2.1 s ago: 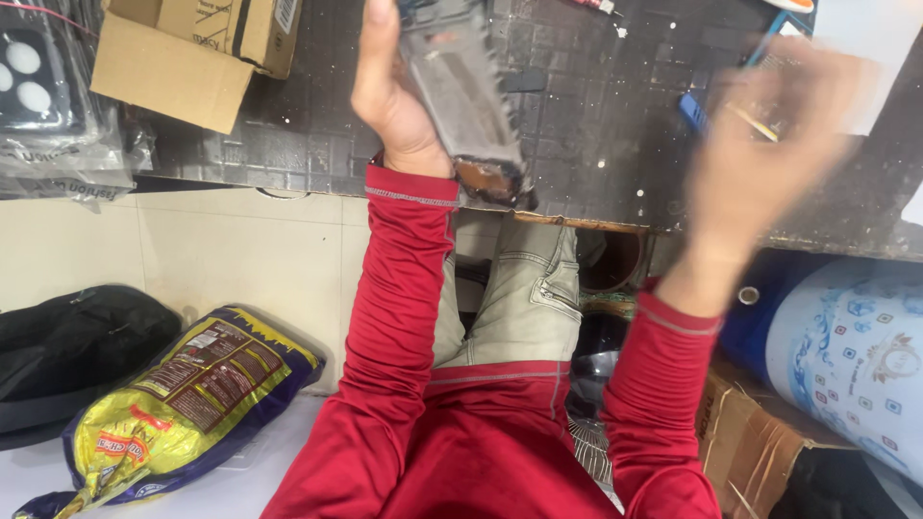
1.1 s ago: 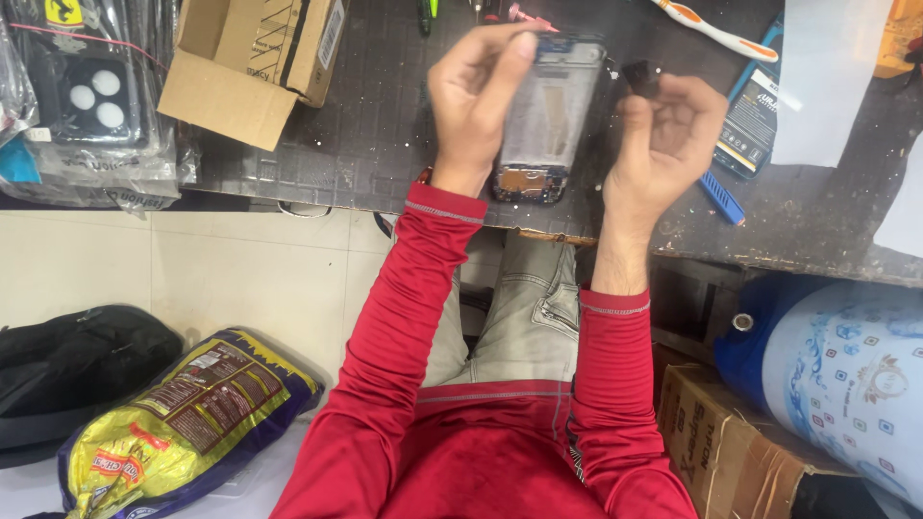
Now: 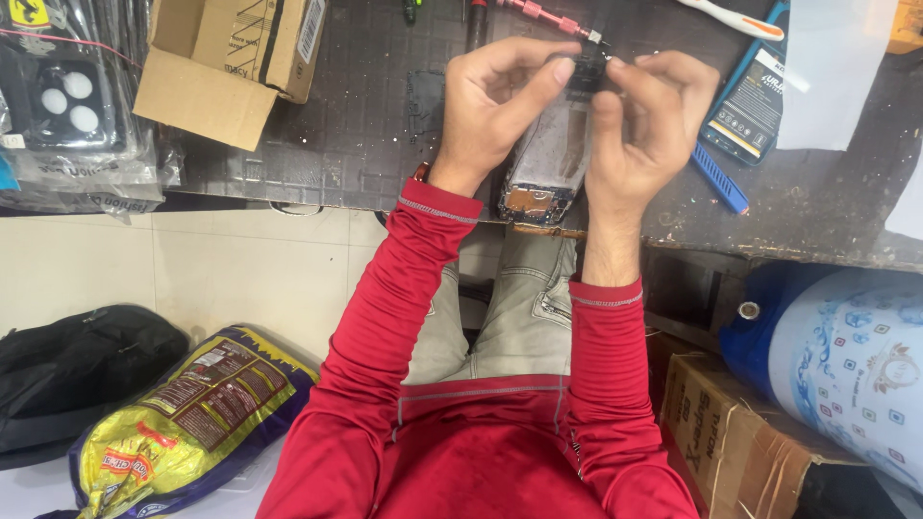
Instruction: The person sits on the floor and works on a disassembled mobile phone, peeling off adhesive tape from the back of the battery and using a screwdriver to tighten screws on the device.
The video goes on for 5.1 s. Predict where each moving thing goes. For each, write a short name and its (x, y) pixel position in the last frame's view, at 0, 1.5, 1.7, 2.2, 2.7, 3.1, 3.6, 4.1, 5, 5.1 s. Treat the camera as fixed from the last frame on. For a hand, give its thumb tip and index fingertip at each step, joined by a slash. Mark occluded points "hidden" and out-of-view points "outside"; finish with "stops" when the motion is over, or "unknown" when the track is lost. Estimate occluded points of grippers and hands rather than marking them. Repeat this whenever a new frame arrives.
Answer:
small black plastic phone part: (586, 75) (580, 73) (576, 72) (578, 72) (585, 73) (670, 70) (585, 70) (586, 76) (596, 77) (596, 79)
left hand: (568, 68)/(578, 43) (560, 62)/(572, 47) (555, 60)/(566, 41) (559, 65)/(566, 34) (564, 72)/(570, 37) (560, 72)/(563, 39) (558, 72)/(564, 37) (564, 87)/(566, 46) (571, 87)/(574, 40) (571, 92)/(578, 44)
right hand: (598, 91)/(612, 65) (606, 70)/(606, 65) (603, 71)/(610, 67) (586, 83)/(604, 58) (612, 63)/(626, 66) (689, 64)/(706, 57) (605, 61)/(628, 49) (610, 66)/(630, 49) (612, 88)/(610, 70) (615, 91)/(612, 74)

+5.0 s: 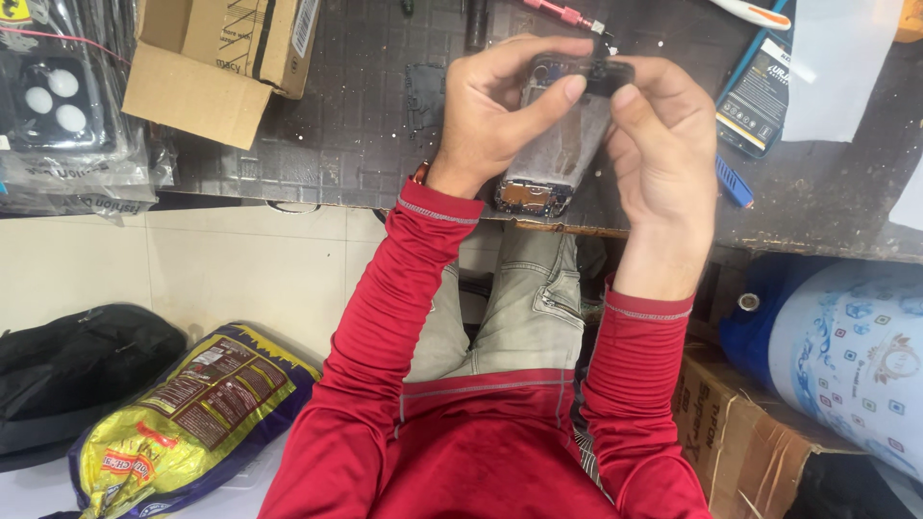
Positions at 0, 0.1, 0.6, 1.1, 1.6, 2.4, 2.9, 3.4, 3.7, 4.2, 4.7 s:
disassembled phone body: (560, 138) (558, 140) (561, 137) (551, 134) (565, 139) (606, 140) (588, 193) (553, 184) (549, 179) (548, 165) (555, 163)
small black plastic phone part: (603, 79) (603, 82) (607, 82) (594, 68) (606, 68) (646, 70) (656, 163) (616, 161) stops
left hand: (577, 89)/(581, 42) (577, 95)/(585, 47) (586, 92)/(594, 43) (574, 72)/(580, 38) (591, 77)/(599, 44) (564, 62)/(567, 9) (457, 67)/(473, 59) (414, 50)/(449, 45) (445, 101)/(469, 100) (538, 203)/(539, 162) (538, 195)/(538, 177)
right hand: (620, 92)/(617, 72) (622, 95)/(619, 77) (636, 79)/(625, 79) (616, 63)/(613, 77) (620, 62)/(616, 70) (672, 77)/(678, 57) (674, 172)/(680, 176) (624, 172)/(642, 158) (573, 214)/(611, 173) (583, 183)/(591, 161) (566, 21)/outside

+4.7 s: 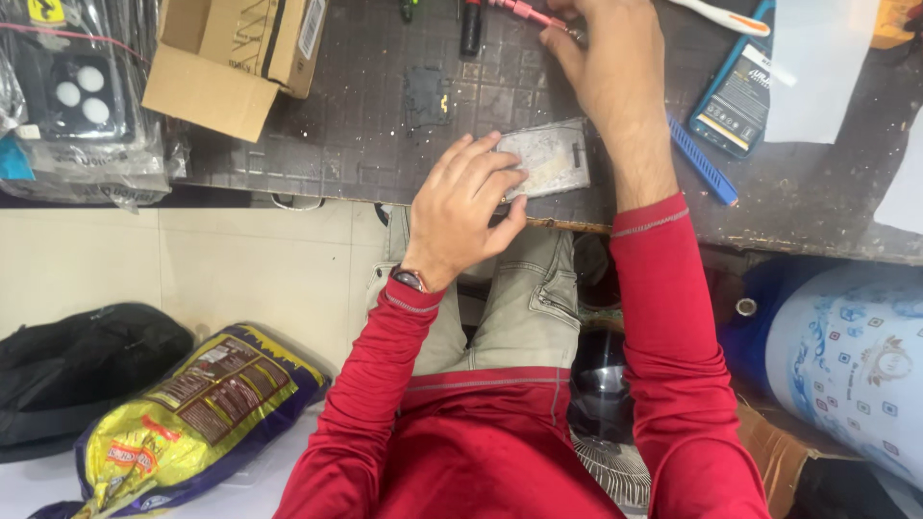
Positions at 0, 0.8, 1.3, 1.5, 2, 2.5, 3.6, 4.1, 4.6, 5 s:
disassembled phone body: (531, 161) (510, 154) stops
pink precision screwdriver: (531, 14) (579, 61) (639, 72) (682, 126) (664, 119) (645, 134) (633, 139) (627, 150) (605, 159) (561, 149)
left hand: (519, 195)/(517, 177) (519, 193)/(512, 174) (518, 191)/(511, 173) (520, 192)/(519, 174) (585, 183)/(575, 105) (572, 190)/(572, 134) stops
right hand: (543, 26)/outside (563, 69)/(576, 47) (625, 76)/(667, 48) (666, 120)/(747, 92) (634, 126)/(742, 89) (617, 139)/(710, 108) (602, 148)/(685, 119) (598, 162)/(677, 133) (589, 164)/(638, 152) (581, 157)/(588, 137)

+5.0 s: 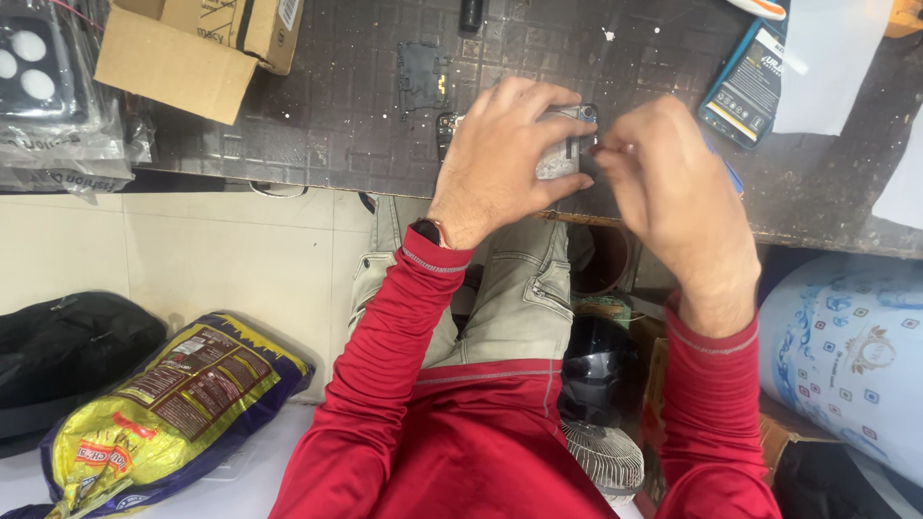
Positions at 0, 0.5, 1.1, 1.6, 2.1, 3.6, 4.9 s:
pink precision screwdriver: (603, 147) (607, 143) (603, 147) (618, 145) (620, 148) (619, 156) (676, 68)
right hand: (604, 151)/(617, 129) (608, 141)/(659, 139) (617, 129)/(666, 133) (616, 142)/(661, 130) (620, 144)/(659, 135) (608, 156)/(645, 138) (685, 57)/(740, 17)

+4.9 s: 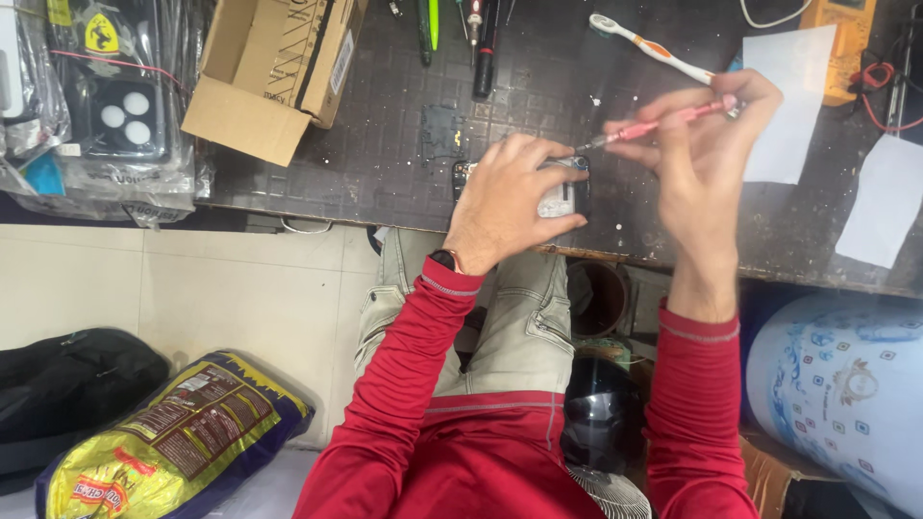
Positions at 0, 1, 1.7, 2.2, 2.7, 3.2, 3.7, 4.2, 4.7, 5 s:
pink precision screwdriver: (656, 124) (663, 202) (653, 198) (640, 209) (630, 213) (606, 212) (598, 210) (587, 215) (590, 211) (599, 209)
left hand: (578, 222)/(578, 176) (582, 210)/(580, 180) stops
right hand: (663, 115)/(706, 85) (637, 199)/(719, 169) (614, 201)/(710, 171) (602, 208)/(692, 182) (591, 209)/(673, 189) (586, 220)/(614, 200) (593, 218)/(610, 201) (593, 218)/(623, 216) (600, 214)/(633, 206) (603, 211)/(638, 200)

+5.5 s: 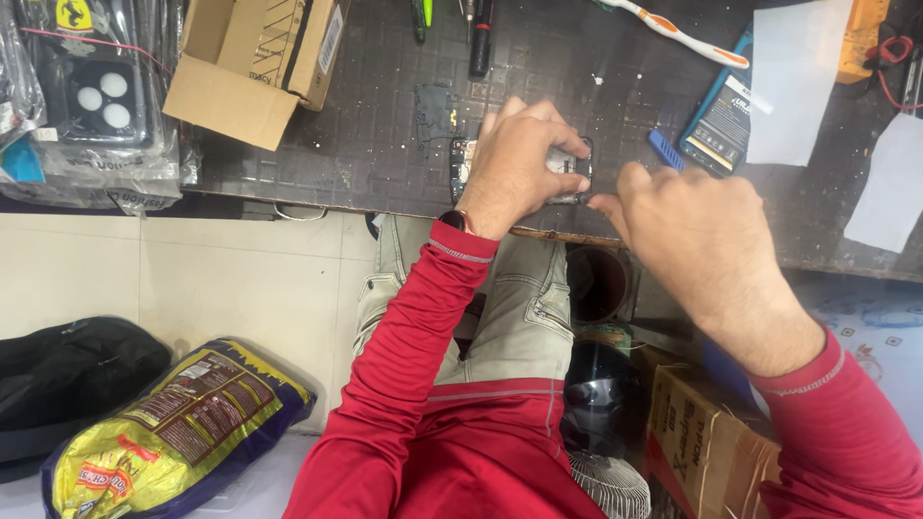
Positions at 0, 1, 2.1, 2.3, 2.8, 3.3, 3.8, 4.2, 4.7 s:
pink precision screwdriver: (593, 203) hidden hidden (608, 189) (680, 112) (543, 10) (556, 18) (656, 146) (642, 164)
left hand: (584, 189)/(583, 156) (584, 188)/(583, 157) (584, 187)/(581, 155) (584, 188)/(583, 149) (583, 185)/(580, 147) (559, 186)/(542, 193) (565, 191)/(535, 192) (558, 190)/(566, 163) (558, 189)/(575, 161)
right hand: (602, 203)/(651, 199) (611, 200)/(624, 191) (596, 204)/(633, 199) (593, 194)/(616, 179) (639, 105)/(747, 58) outside (509, 5)/outside (628, 131)/(712, 101) (614, 159)/(688, 130)

